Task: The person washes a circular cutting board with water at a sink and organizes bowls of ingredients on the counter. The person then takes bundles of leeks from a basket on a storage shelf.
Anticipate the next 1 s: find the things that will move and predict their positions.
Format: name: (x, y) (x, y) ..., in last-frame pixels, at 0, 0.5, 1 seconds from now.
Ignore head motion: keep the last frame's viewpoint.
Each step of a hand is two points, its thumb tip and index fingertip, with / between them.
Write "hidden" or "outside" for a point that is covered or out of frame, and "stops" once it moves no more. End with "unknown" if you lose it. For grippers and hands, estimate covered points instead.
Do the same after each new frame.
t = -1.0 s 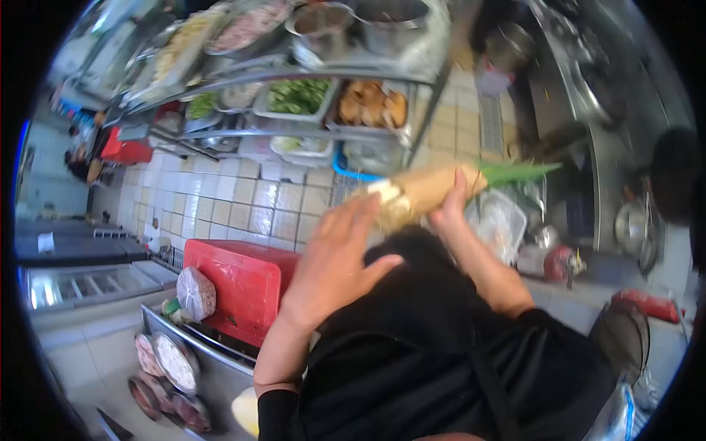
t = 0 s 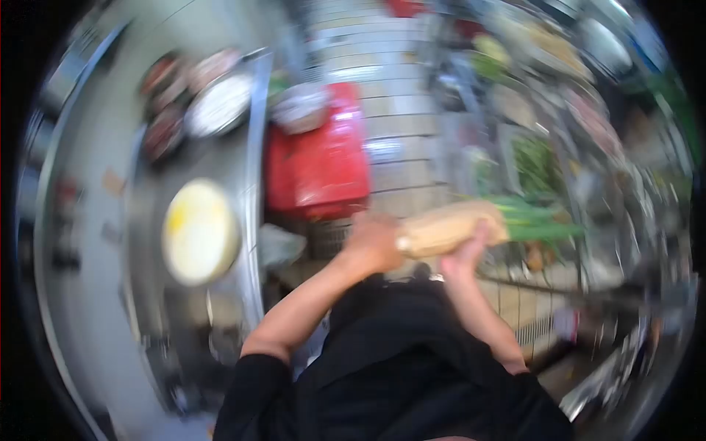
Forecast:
paper-wrapped leek bundle: (469, 226) (403, 200) (267, 222)
left hand: (401, 254)/(393, 237) (370, 282)/(343, 253) (278, 309)/(254, 302)
right hand: (489, 222)/(471, 213) (429, 184)/(404, 174) (289, 175)/(267, 179)

